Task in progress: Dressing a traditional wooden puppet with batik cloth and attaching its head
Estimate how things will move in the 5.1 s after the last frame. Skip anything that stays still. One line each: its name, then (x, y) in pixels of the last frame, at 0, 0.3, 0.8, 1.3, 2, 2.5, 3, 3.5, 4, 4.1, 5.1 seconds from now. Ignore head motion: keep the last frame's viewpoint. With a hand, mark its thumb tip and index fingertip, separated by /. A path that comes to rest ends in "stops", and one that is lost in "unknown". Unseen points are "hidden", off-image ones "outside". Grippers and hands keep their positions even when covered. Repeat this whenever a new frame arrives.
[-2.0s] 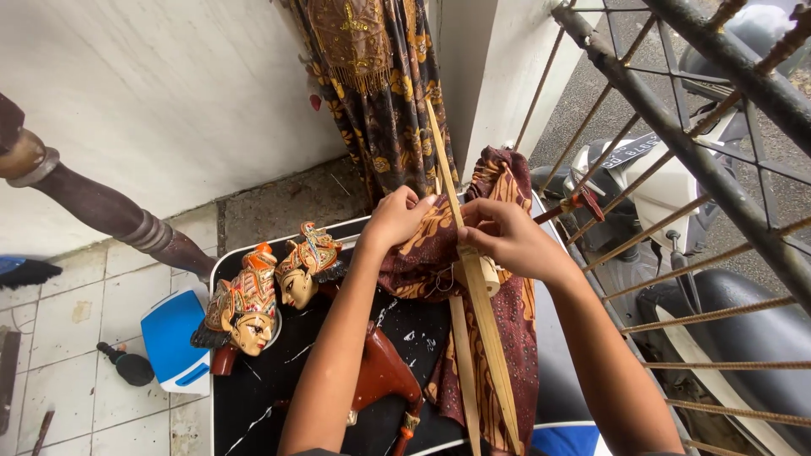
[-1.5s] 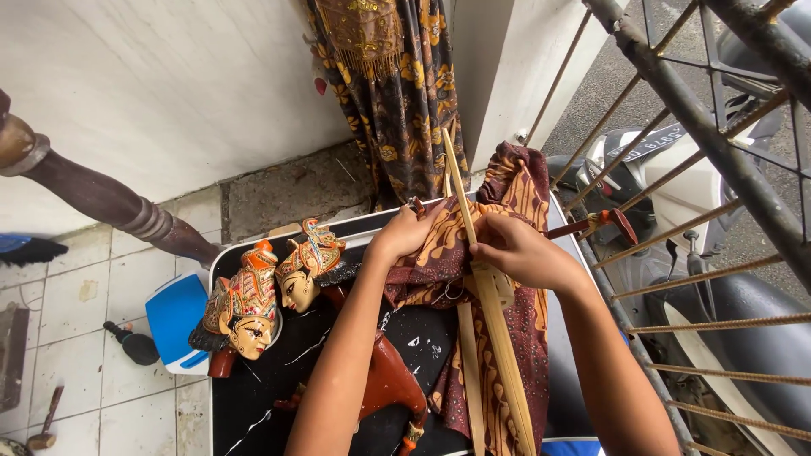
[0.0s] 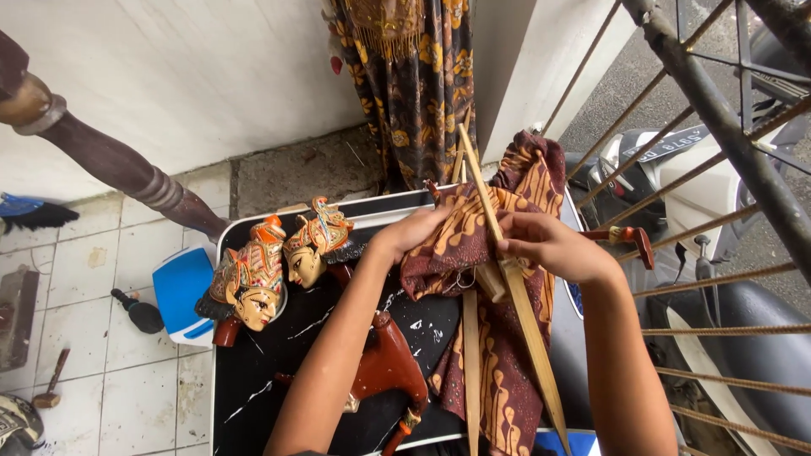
long tapered wooden rod: (516, 289) (509, 276) (483, 252) (453, 223) (455, 266) (439, 267) (433, 264) (441, 269) (433, 267) (428, 262) (414, 243)
puppet torso with batik skirt: (456, 238) (455, 238) (436, 219) (408, 198) (314, 122) (300, 120) (296, 123) (300, 123) (327, 138) (331, 142) (358, 157)
left hand: (457, 202)/(461, 223) (461, 211)/(462, 226) (442, 190)/(435, 192) (397, 162)/(416, 184) (365, 154)/(389, 166) (312, 199)/(335, 199) (291, 156)/(318, 155) (276, 114)/(302, 111) (304, 127)/(318, 112) (324, 135)/(325, 123) (353, 154)/(349, 130)
right hand: (494, 245)/(490, 247) (489, 234)/(484, 234) (460, 208)/(453, 203) (429, 188)/(420, 179) (421, 232)/(410, 223) (410, 238)/(401, 238) (405, 242)/(401, 244) (412, 246)/(413, 253) (395, 225)/(393, 228) (390, 220)/(385, 214) (398, 248)/(398, 226)

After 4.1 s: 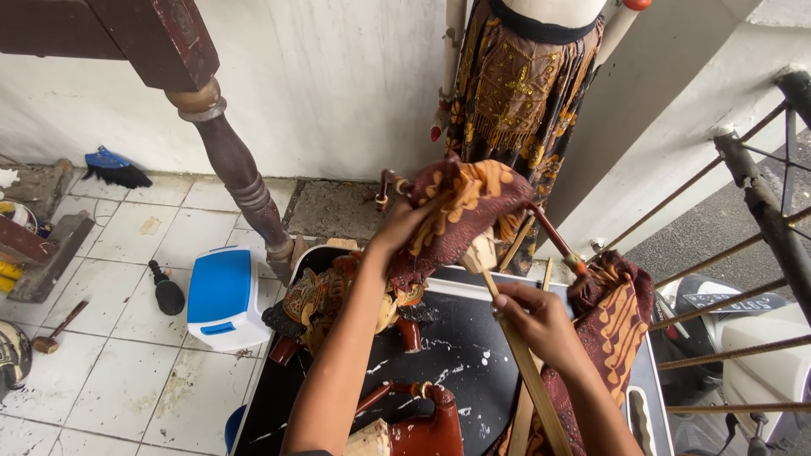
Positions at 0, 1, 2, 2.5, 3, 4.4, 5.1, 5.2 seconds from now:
long tapered wooden rod: (522, 355) (517, 333) (522, 360) (521, 358) (525, 347) (531, 368) (478, 204) (476, 206)
puppet torso with batik skirt: (459, 213) (488, 235) (471, 265) (472, 267) (484, 269) (475, 273) (475, 263) (472, 265)
left hand: (455, 205)/(451, 192) (482, 232)/(481, 209) (453, 209)/(463, 200) (454, 219)/(470, 206) (456, 200)/(444, 203) (453, 207)/(453, 204) (426, 236)/(421, 227) (415, 250)/(416, 238)
right hand: (496, 301)/(487, 292) (503, 333)/(501, 310) (479, 270)/(509, 194) (476, 278)/(517, 209) (497, 290)/(529, 208) (461, 297)/(515, 218) (476, 290)/(501, 220) (473, 292)/(498, 223)

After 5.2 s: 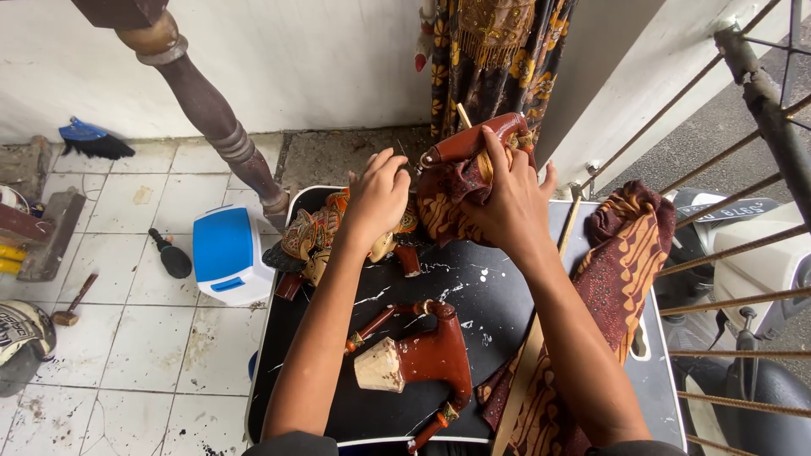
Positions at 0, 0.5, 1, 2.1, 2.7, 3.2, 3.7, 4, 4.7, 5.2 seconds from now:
long tapered wooden rod: (465, 117) (473, 119) (477, 119) (564, 274) (564, 276) (556, 285) (549, 275) (550, 281) (445, 141) (443, 140)
puppet torso with batik skirt: (465, 180) (471, 184) (474, 186) (496, 188) (487, 198) (470, 212) (465, 206) (461, 206) (449, 207) (449, 206)
puppet head with orange crown and black hair bun: (397, 233) (395, 225) (402, 232) (413, 207) (377, 143) (399, 76) (404, 51) (403, 43) (386, 66) (386, 64)
left hand: (405, 169)/(406, 160) (410, 220)/(388, 195) (403, 227)/(395, 180) (421, 210)/(387, 170) (368, 123)/(341, 108) (376, 77)/(366, 66) (383, 63)/(379, 51) (379, 70)/(375, 52) (377, 88)/(373, 75) (377, 90)/(371, 76)
right hand: (469, 208)/(489, 132) (476, 210)/(498, 130) (481, 212)/(503, 132) (508, 205)/(551, 126) (501, 215)/(531, 127) (486, 234)/(504, 134) (478, 229)/(492, 128) (480, 235)/(489, 140) (474, 236)/(473, 144) (464, 230)/(469, 138)

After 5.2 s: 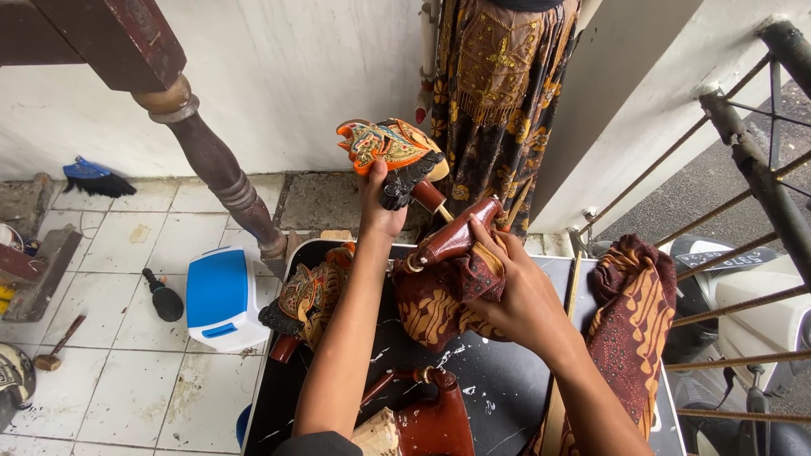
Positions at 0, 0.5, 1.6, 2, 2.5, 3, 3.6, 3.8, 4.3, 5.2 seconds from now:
long tapered wooden rod: (446, 214) hidden (529, 329) (538, 311) (539, 316) (534, 319) (542, 316) (543, 314) (545, 310) (543, 322)
puppet torso with batik skirt: (452, 279) (443, 274) (456, 277) (463, 272) (461, 271) (460, 276) (468, 272) (469, 272) stops
puppet head with orange crown and black hair bun: (394, 157) (396, 160) (385, 165) (375, 169) (377, 169) (371, 162) (377, 159) (379, 160) stops
left hand: (381, 159)/(375, 144) (389, 166)/(379, 142) (365, 159)/(372, 145) (363, 166)/(378, 155) (367, 170)/(379, 159) (362, 153)/(339, 131) (364, 149)/(354, 145) (370, 149)/(355, 147) (384, 152)/(349, 154) (363, 166)/(353, 149)
right hand: (468, 303)/(472, 213) (453, 298)/(458, 213) (534, 337)/(542, 366) (545, 315)/(544, 342) (541, 319)/(541, 346) (535, 318)/(537, 344) (538, 319)/(540, 343) (539, 320)/(541, 344) (543, 320)/(540, 333) (539, 329)/(540, 357)

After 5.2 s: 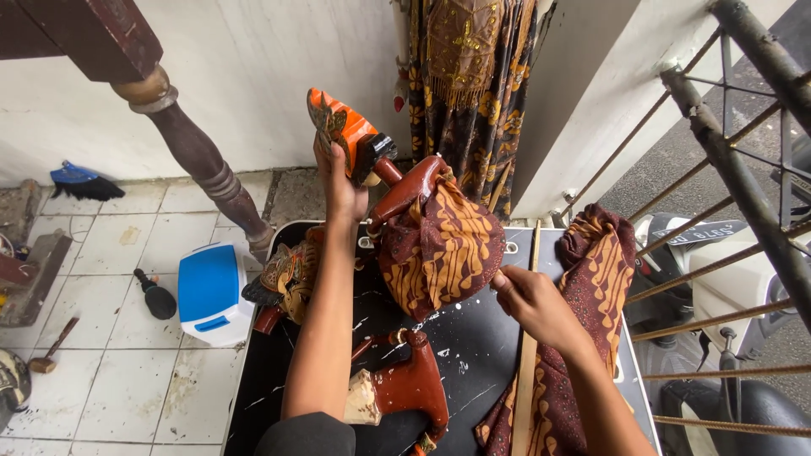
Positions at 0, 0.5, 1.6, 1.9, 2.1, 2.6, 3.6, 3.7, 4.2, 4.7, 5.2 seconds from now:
long tapered wooden rod: (499, 275) hidden (557, 373) (552, 369) (542, 378) (560, 372) hidden hidden (543, 361) (550, 372) (556, 373)
puppet torso with batik skirt: (436, 236) (434, 236) (453, 231) (455, 241) (456, 247) (451, 245) (448, 245) (450, 243) (443, 259) (451, 260) (460, 253)
puppet head with orange crown and black hair bun: (351, 136) (350, 123) (360, 79) (354, 83) (363, 81) (342, 105) (350, 133) (351, 134) (348, 138) (364, 115) (381, 84)
left hand: (329, 140)/(321, 125) (329, 128)/(326, 109) (409, 131)/(425, 115) (401, 149)/(430, 127) (400, 157)/(431, 149) (311, 169)/(360, 157) (345, 97)/(338, 104) (347, 99)/(342, 97) (333, 118)/(332, 91) (342, 105)/(344, 77) (364, 178)/(389, 142)
right hand: (495, 280)/(498, 307) (488, 282)/(490, 308) (480, 276)/(499, 298) (498, 295)/(514, 313) (496, 308)/(514, 327) (500, 296)/(505, 316) (497, 294)/(484, 303) (502, 294)/(503, 310) (506, 320)/(528, 323) (501, 312)/(527, 327) (512, 308)/(532, 328)

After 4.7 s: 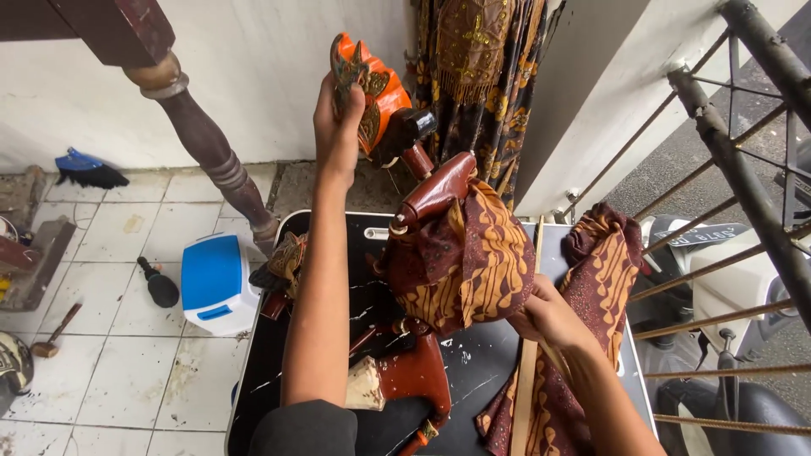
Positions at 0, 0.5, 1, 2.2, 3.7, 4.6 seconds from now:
long tapered wooden rod: (551, 358) (557, 359) (548, 349) hidden (601, 44) (537, 326)
puppet torso with batik skirt: (457, 247) (466, 241) (512, 226) (547, 178) (554, 181) (556, 178)
puppet head with orange crown and black hair bun: (376, 101) (393, 71) (443, 12) outside outside outside
left hand: (356, 90)/(357, 63) (373, 165)/(397, 131) (497, 170)/(490, 85) (593, 145)/outside (505, 168)/(486, 106) (515, 153)/(507, 114)
right hand: (504, 300)/(530, 315) (516, 295)/(535, 315) (531, 256)/(537, 270) (575, 186)/(724, 67) (626, 195)/(649, 129) (575, 183)/(636, 106)

